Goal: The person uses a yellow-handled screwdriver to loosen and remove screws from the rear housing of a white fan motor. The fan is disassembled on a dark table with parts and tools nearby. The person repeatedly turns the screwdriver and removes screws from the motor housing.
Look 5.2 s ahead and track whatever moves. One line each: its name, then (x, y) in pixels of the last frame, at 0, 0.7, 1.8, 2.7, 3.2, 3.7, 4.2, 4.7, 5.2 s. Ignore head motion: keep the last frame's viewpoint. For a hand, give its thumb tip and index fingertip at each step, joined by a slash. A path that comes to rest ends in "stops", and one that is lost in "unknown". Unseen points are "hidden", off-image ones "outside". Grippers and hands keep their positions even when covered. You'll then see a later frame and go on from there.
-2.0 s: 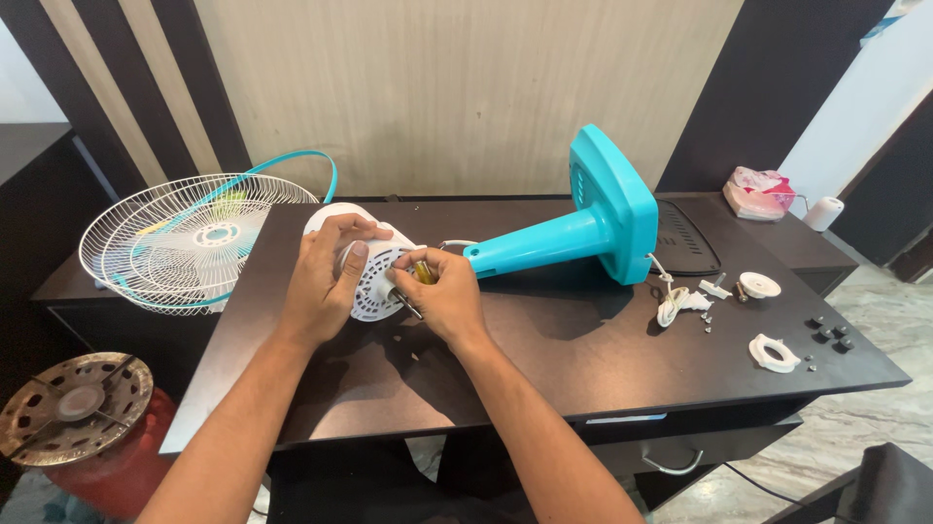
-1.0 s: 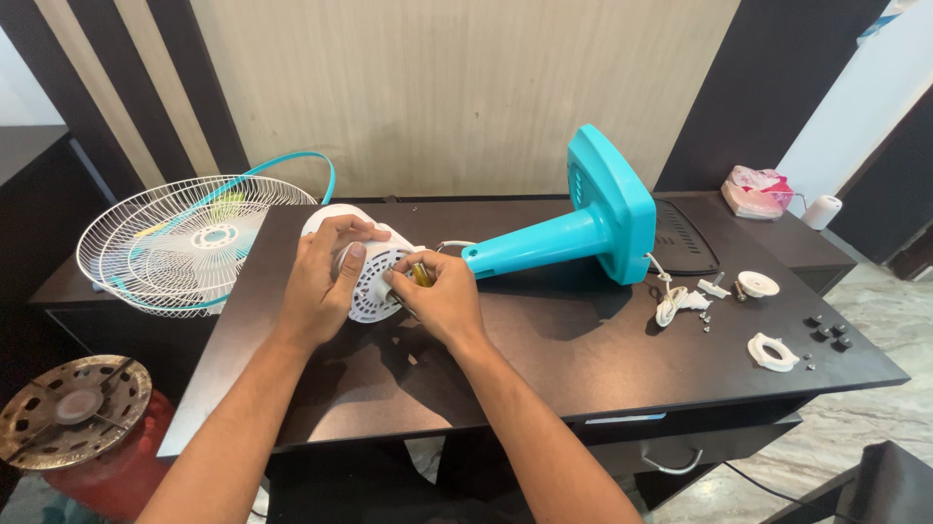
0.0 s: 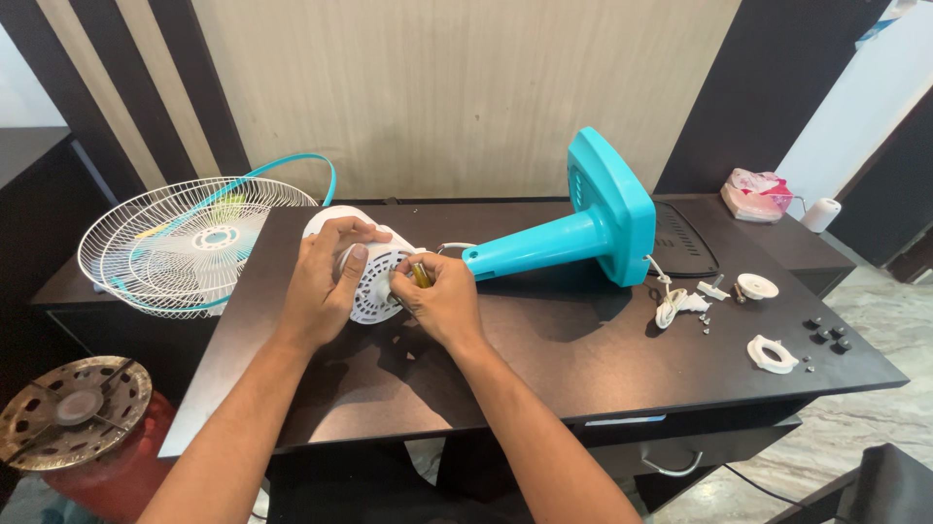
yellow-handled screwdriver: (420, 275) (422, 273) (418, 276) (420, 275) (487, 283) (714, 326) (745, 351) (748, 343) (681, 290)
bundled white power cord with plug: (678, 304) (678, 304) (678, 304) (678, 304) (678, 304) (678, 304) (678, 304) (678, 304) (671, 285)
right hand: (393, 275)/(397, 280) (397, 276)/(399, 275) (392, 274)/(397, 273) (395, 262)/(397, 260) (461, 256)/(459, 258) (672, 295)/(666, 290) (708, 343)/(718, 338) (716, 331)/(723, 322) (653, 298)/(667, 277)

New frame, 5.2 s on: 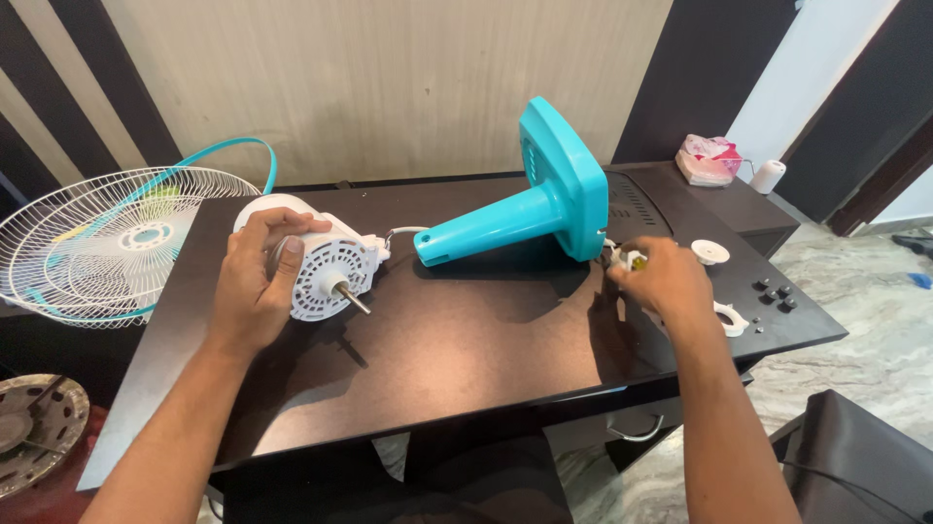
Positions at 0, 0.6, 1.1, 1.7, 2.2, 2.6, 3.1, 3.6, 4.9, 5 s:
yellow-handled screwdriver: (639, 263) (626, 238) (532, 259) (417, 283) (396, 298) (356, 298) (352, 306) stops
bundled white power cord with plug: (624, 261) (611, 238) stops
left hand: (302, 238)/(301, 223) (304, 239)/(303, 225) (306, 241)/(307, 227) (313, 240)/(319, 232) (300, 249)/(307, 228) (297, 251)/(306, 229) (304, 250)/(302, 223) stops
right hand: (612, 273)/(625, 251) (606, 234)/(614, 229) (518, 196)/(511, 202) (395, 276)/(398, 265) (377, 292)/(377, 276) (357, 306)/(350, 282) (342, 315)/(347, 291) (336, 318)/(340, 292) stops

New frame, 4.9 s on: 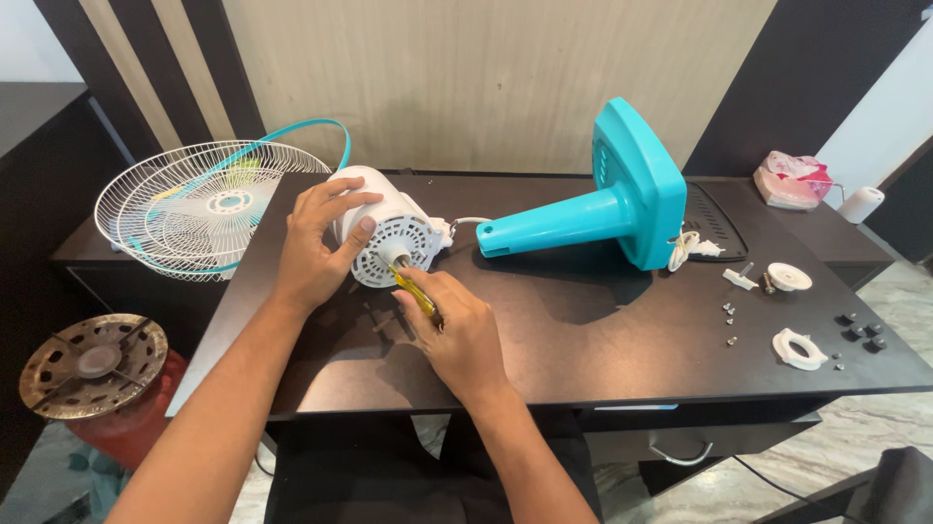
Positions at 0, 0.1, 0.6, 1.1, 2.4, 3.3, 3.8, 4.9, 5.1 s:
right hand: (396, 295)/(400, 269) (398, 296)/(403, 268) (402, 297)/(397, 277) (411, 292)/(408, 277) (400, 308)/(397, 289) (397, 307)/(403, 275) (400, 305)/(399, 282) (416, 292)/(427, 278) (416, 290)/(427, 277)

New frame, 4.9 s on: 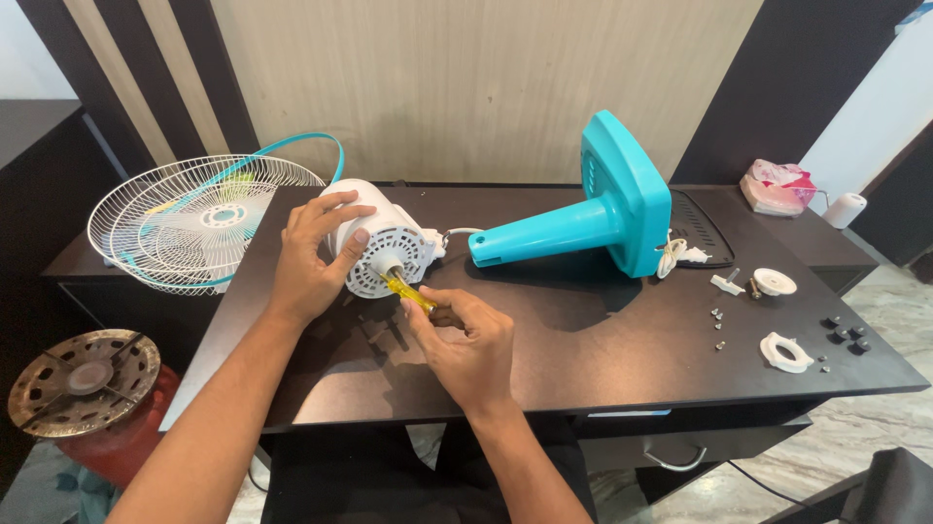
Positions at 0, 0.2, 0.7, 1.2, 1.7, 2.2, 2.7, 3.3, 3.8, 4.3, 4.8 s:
right hand: (408, 305)/(419, 291) (408, 302)/(419, 290) (411, 305)/(421, 289) (402, 308)/(410, 286) (393, 324)/(382, 310) (392, 319)/(395, 283) (398, 318)/(414, 303) (414, 307)/(409, 300) (407, 313)/(418, 294) (408, 306)/(409, 284) (418, 300)/(426, 277)

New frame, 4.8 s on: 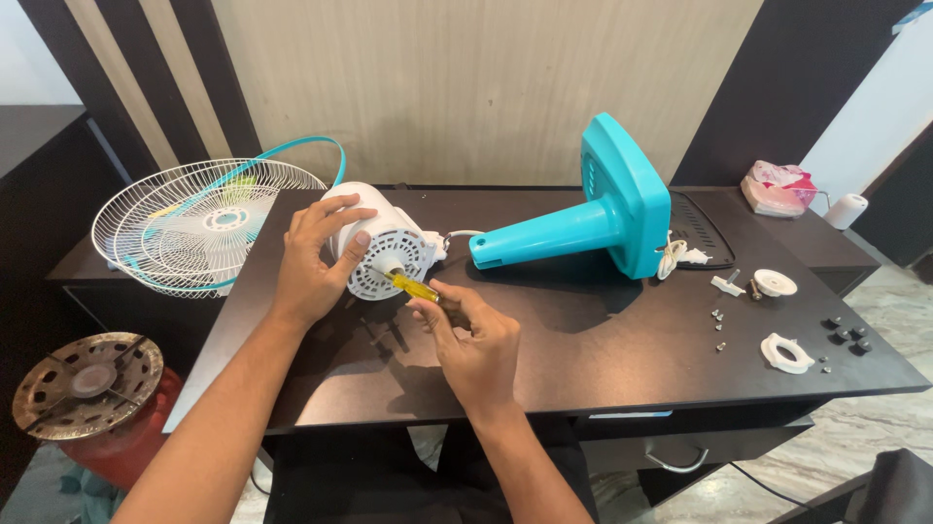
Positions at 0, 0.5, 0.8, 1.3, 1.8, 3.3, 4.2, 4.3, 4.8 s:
right hand: (421, 300)/(428, 278) (410, 307)/(422, 286) (413, 309)/(417, 286) (416, 314)/(408, 298) (419, 300)/(418, 288) stops

